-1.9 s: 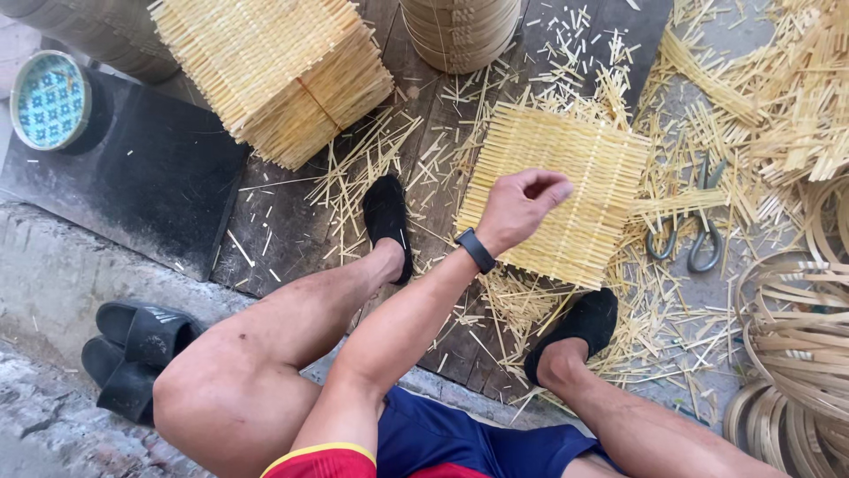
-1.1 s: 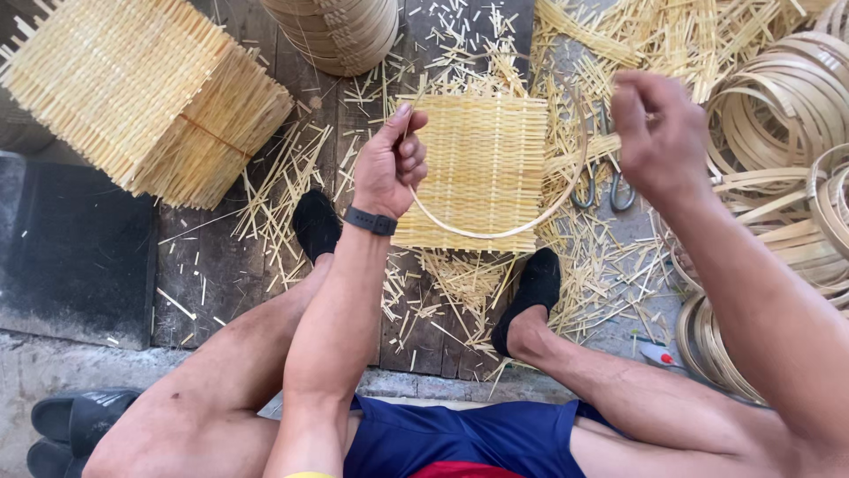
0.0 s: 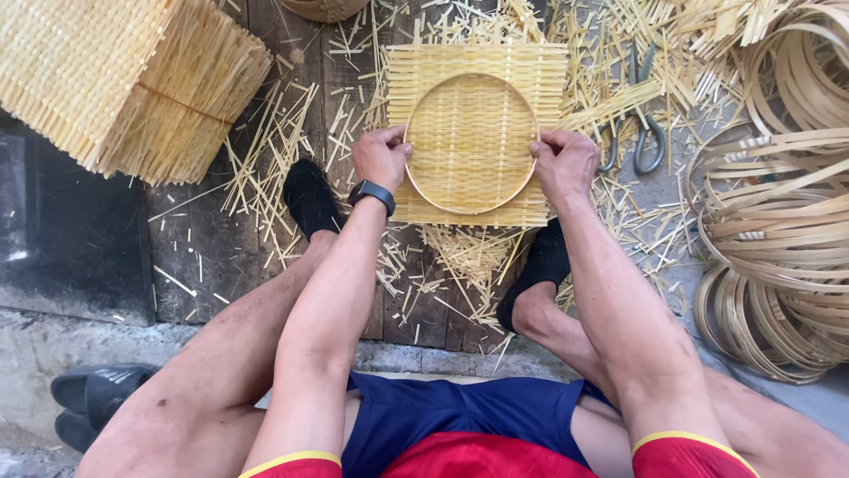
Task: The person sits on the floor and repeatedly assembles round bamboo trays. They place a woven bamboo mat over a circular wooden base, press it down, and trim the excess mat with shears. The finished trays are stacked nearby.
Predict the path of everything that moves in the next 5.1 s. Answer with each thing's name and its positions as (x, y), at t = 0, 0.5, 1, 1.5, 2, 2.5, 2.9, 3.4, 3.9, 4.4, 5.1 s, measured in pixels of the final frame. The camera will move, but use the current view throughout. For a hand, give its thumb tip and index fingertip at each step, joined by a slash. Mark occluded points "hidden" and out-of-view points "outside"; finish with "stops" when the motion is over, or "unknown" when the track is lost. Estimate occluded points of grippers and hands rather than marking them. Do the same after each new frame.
woven bamboo mat: (474, 134) (474, 134) (474, 134) (474, 134) (487, 102) (483, 116) (479, 121) (475, 114) (477, 117) (472, 126) (471, 134)
thin bamboo hoop: (471, 143) (470, 148) (471, 142) (463, 143) (482, 130) (479, 140) (473, 143) (466, 138) (466, 140) (464, 145) (466, 150)
left hand: (405, 148)/(402, 127) (407, 149)/(400, 135) (405, 150)/(399, 139) (414, 136)/(407, 125) (466, 68)/(463, 69) (473, 66)/(467, 76) (469, 71)/(454, 89) (466, 71)/(459, 86) (465, 66)/(453, 86) (464, 71)/(452, 82) (420, 104)/(414, 111)
right hand: (534, 145)/(539, 132) (538, 146)/(542, 138) (537, 141)/(542, 134) (491, 158)/(508, 119) (435, 200)/(436, 155) (497, 74)/(493, 74) (506, 74)/(510, 106) (513, 74)/(521, 92) (513, 65)/(516, 95) (496, 65)/(502, 94) (454, 64)/(468, 87)

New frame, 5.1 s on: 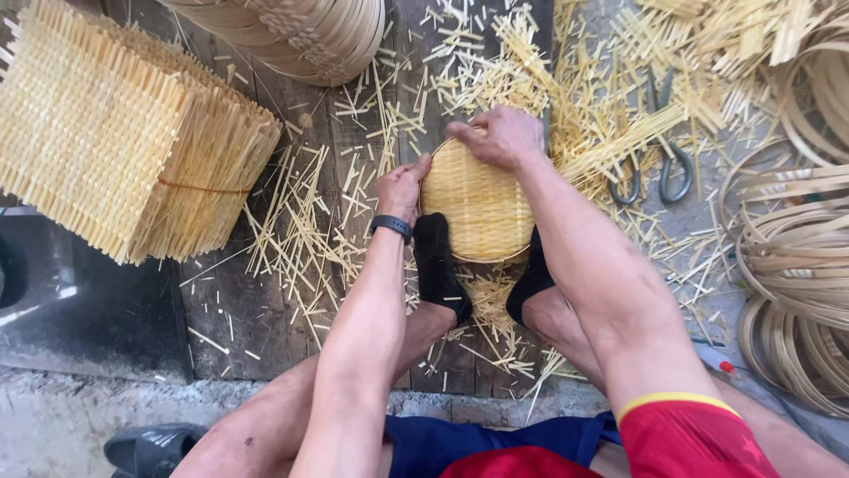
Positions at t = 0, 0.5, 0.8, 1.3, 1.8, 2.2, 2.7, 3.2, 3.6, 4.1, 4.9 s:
woven bamboo mat: (478, 199) (516, 172) (482, 216) (467, 205) (469, 208) (468, 207) (492, 211) (495, 216) (492, 227) stops
thin bamboo hoop: (478, 199) (514, 172) (481, 225) (464, 215) (463, 216) (462, 214) (490, 217) (493, 220) stops
round wooden base with handle: hidden hidden (485, 217) (466, 211) (465, 213) (465, 212) (492, 215) (496, 220) (495, 225) stops
large metal shears: (654, 146) (654, 146) (654, 146) (633, 179) (687, 260) (700, 113) (572, 221) (576, 208) (573, 200) stops
woven bamboo offcut strip: (630, 139) (630, 139) (630, 139) (630, 139) (624, 171) (708, 44) hidden hidden hidden hidden hidden
left hand: (429, 157)/(424, 162) (490, 178)/(489, 156) (457, 272)/(469, 265) (487, 232)/(447, 183) (471, 247)/(475, 193) (505, 231)/(457, 189) (527, 237)/(497, 183) (522, 247)/(510, 187) (515, 264)/(524, 205) (499, 265)/(485, 193) (517, 254)/(480, 192)
right hand: (457, 123)/(474, 139) (737, 233)/(749, 224) (628, 224)/(660, 201) (609, 224)/(631, 210) (689, 272)/(697, 259) (684, 160)/(698, 161) (577, 240)/(600, 230) (584, 220)/(608, 211) (594, 207)/(612, 202) (595, 205)/(614, 200) (595, 197)/(615, 195)

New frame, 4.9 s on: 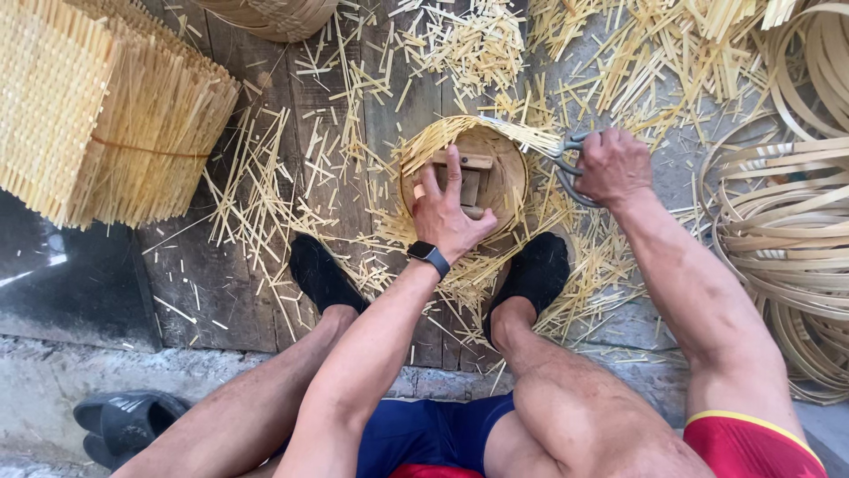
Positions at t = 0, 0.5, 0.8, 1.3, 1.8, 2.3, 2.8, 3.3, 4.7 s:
large metal shears: (557, 151) (553, 147) (554, 158) (552, 151) (549, 147) (538, 148) (546, 150) (652, 110) (648, 114)
long woven bamboo offcut strip: (520, 135) (518, 140) (537, 142) (549, 115) (556, 110) (550, 113) (546, 92) (704, 61) (704, 61)
left hand: (488, 211)/(447, 142) (475, 229)/(474, 154) (455, 233)/(487, 165) (479, 221)/(449, 150) (470, 226)/(465, 148) (498, 212)/(459, 143) (475, 233)/(491, 159) (458, 133)/(437, 108) (420, 190)/(426, 191)
right hand: (578, 153)/(599, 151) (567, 159)/(593, 143) (579, 152)/(591, 140) (568, 160)/(590, 150) (560, 157)/(587, 144) (559, 163)/(585, 148) (564, 166)/(583, 143) (605, 156)/(619, 155) (519, 215)/(513, 215)

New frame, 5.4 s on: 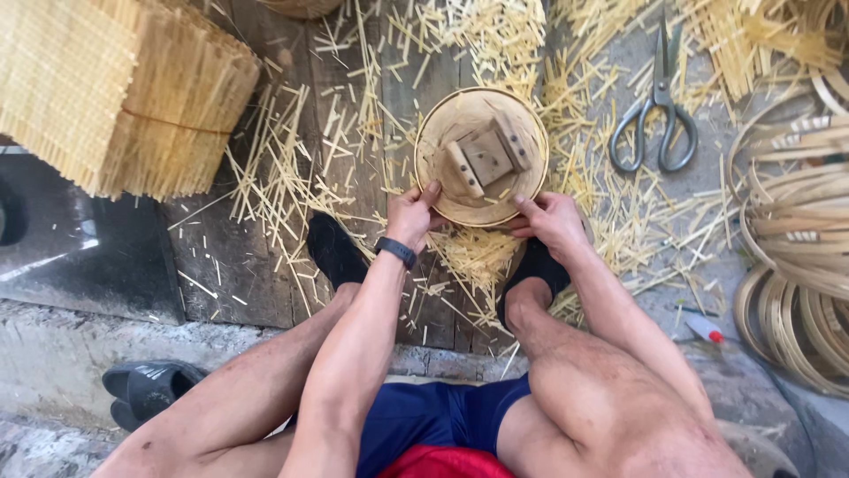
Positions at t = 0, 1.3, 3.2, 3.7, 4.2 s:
woven bamboo mat: (482, 158) (441, 138) hidden outside outside
thin bamboo hoop: (482, 158) (441, 138) hidden outside outside
round wooden base with handle: (483, 155) (633, 144) (649, 149) stops
left hand: (434, 180)/(438, 181) (397, 89)/(389, 96) unknown
right hand: (516, 194)/(523, 190) (610, 164)/(687, 122) (605, 34)/outside outside outside

